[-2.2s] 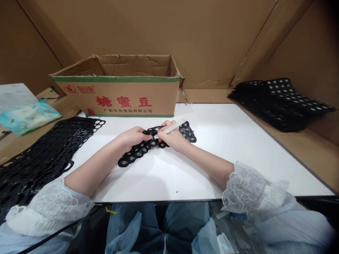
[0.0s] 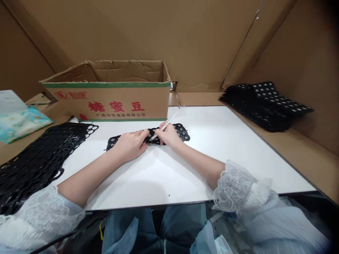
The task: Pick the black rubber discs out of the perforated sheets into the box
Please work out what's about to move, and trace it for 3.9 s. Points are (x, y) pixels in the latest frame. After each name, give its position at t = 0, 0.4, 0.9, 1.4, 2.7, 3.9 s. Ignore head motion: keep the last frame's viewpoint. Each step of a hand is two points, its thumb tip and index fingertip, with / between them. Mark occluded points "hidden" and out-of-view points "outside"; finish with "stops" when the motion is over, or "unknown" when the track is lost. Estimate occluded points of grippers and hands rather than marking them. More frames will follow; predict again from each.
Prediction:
left hand: (144, 142)/(145, 140) (151, 145)/(148, 145) (151, 144)/(150, 143) (150, 143)/(150, 139) (148, 142)/(148, 140) (148, 139)/(146, 133)
right hand: (156, 132)/(159, 130) (159, 133)/(162, 133) (158, 134)/(161, 133) (159, 133)/(161, 132) (157, 129)/(159, 130) (155, 132)/(159, 139)

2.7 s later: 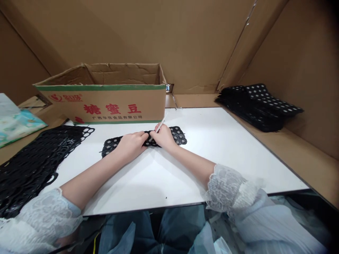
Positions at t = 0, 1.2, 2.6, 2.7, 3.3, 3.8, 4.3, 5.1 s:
black perforated rubber sheet: (145, 140) (145, 144) (142, 144) (142, 144) (142, 145) (141, 144) (141, 144) (134, 151)
white pen-shaped tool: (159, 127) (163, 131) (166, 131) (165, 134) (163, 132) (159, 140) (162, 135) (163, 130)
left hand: (146, 144)/(146, 142) (145, 142)/(143, 135) (149, 140)/(145, 142) (148, 140)/(144, 143) (148, 145)/(143, 143) (146, 146)/(141, 147) (145, 145)/(141, 145) (146, 146)/(145, 147)
right hand: (154, 131)/(156, 132) (152, 134)/(156, 141) (153, 134)/(158, 141) (151, 135)/(156, 141) (152, 138)/(157, 145) (149, 139)/(152, 144) (148, 138)/(154, 145) (150, 135)/(157, 141)

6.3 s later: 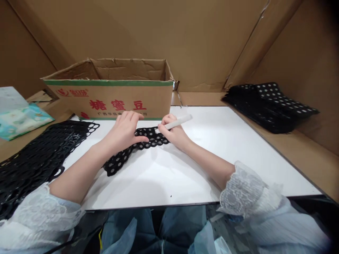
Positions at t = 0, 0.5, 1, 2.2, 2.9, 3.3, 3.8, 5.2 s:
white pen-shaped tool: (175, 123) (168, 125) (168, 123) (160, 123) (168, 125) (168, 125) (169, 123) (165, 127)
left hand: (149, 140)/(143, 124) (144, 144)/(141, 145) (150, 151)/(144, 144) (146, 139)/(143, 140) (152, 142)/(150, 143) (151, 141)/(148, 143) (150, 141)/(151, 137) (152, 142)/(149, 141)
right hand: (161, 125)/(164, 130) (156, 128)/(157, 130) (157, 128)/(159, 131) (154, 135)/(156, 131) (161, 132)/(163, 129) (160, 133)/(162, 131) (160, 131)/(162, 129) (161, 134)/(162, 132)

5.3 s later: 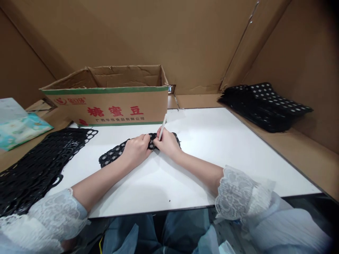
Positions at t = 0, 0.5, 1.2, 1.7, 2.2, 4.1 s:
white pen-shaped tool: (162, 129) (167, 125) (165, 126) (160, 125) (168, 127) (168, 122)
left hand: (149, 145)/(147, 143) (143, 147)/(147, 143) (143, 147)/(146, 146) (142, 143)/(144, 141) (150, 146)/(154, 143) outside
right hand: (158, 138)/(159, 137) (158, 132)/(160, 130) (158, 134)/(159, 133) (156, 136)/(156, 134) (162, 133)/(163, 131) (165, 130)/(166, 129)

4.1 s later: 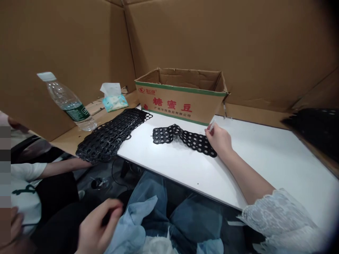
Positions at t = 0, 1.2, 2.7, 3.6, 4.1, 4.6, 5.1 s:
white pen-shaped tool: (213, 125) (219, 126) (214, 128) (212, 130) (212, 134) (211, 135) (216, 134)
left hand: (124, 203)/(126, 200) (189, 134)/(188, 133) (188, 143)/(189, 142) (189, 144)/(188, 139) (193, 137)/(192, 134) (189, 137)/(190, 135) (191, 131)/(194, 132)
right hand: (207, 130)/(209, 130) (212, 125)/(209, 129) (205, 130)/(205, 131) (205, 130)/(204, 131) (204, 131)/(206, 133) (202, 133)/(201, 139) (204, 134)/(204, 141)

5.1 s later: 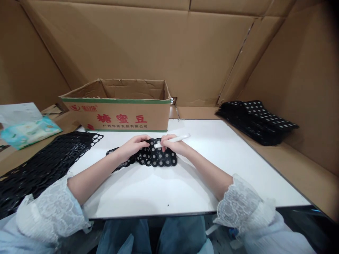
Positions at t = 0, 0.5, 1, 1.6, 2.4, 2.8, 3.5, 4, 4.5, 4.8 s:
black perforated rubber sheet: (144, 154) (145, 155) (144, 155) (144, 155) (143, 157) (143, 156) (141, 154) (142, 155) (137, 158) (139, 158)
white pen-shaped tool: (173, 140) (173, 142) (173, 142) (173, 141) (171, 150) (174, 146) (171, 152) (174, 146) (172, 149) (175, 149)
left hand: (149, 145)/(153, 144) (151, 153)/(155, 151) (153, 150)/(154, 152) (155, 154)/(154, 152) (155, 162)/(150, 158) (155, 156)/(153, 156) (154, 152)/(155, 153) (153, 160)/(152, 155) (155, 165)/(160, 161) (151, 161)/(152, 160)
right hand: (162, 143)/(164, 151) (163, 146)/(167, 152) (163, 145)/(167, 152) (162, 144)/(165, 152) (161, 155)/(168, 160) (164, 150)/(168, 155) (160, 148)/(164, 154) (164, 153)/(168, 158) (160, 153)/(163, 159) (164, 156)/(168, 161)

